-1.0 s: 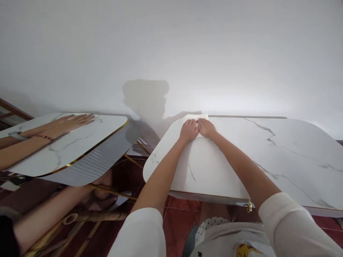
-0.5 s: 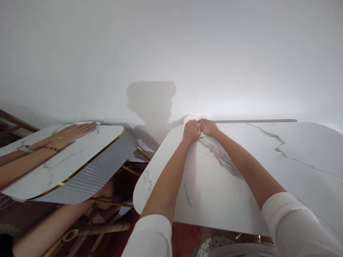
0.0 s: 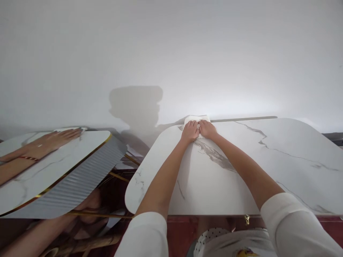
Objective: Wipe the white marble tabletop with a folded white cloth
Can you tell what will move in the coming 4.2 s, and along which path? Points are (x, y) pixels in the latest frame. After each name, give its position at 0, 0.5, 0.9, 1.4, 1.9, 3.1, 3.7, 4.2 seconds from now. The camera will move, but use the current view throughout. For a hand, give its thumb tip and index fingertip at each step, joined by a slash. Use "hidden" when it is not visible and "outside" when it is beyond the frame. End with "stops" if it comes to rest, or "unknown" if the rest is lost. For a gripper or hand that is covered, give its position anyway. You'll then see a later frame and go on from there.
folded white cloth: (198, 124) (199, 134) (194, 150) (185, 175) (200, 176) (207, 122) (216, 126) (213, 139)
left hand: (197, 129)/(199, 124) (196, 140)/(200, 134) (192, 159)/(196, 149) (180, 191)/(189, 173) (199, 188)/(202, 172) (207, 127)/(208, 122) (216, 132)/(218, 126) (212, 147)/(215, 139)
right hand: (200, 126)/(199, 122) (200, 138)/(199, 132) (195, 155)/(194, 148) (184, 187)/(185, 171) (202, 186)/(199, 171) (210, 125)/(208, 121) (220, 129)/(218, 125) (215, 144)/(214, 138)

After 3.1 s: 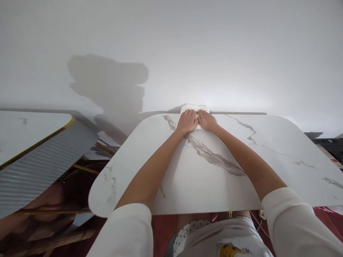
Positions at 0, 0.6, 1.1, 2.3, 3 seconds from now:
folded white cloth: (196, 114) (206, 119) (201, 133) (203, 167) (204, 122)
left hand: (195, 120)/(197, 114) (205, 125)/(208, 119) (200, 141)/(203, 133) (204, 179)/(205, 163) (206, 129)/(207, 124)
right hand: (199, 117)/(197, 113) (209, 123)/(207, 118) (204, 139)/(202, 132) (208, 175)/(205, 160) (209, 126)/(206, 120)

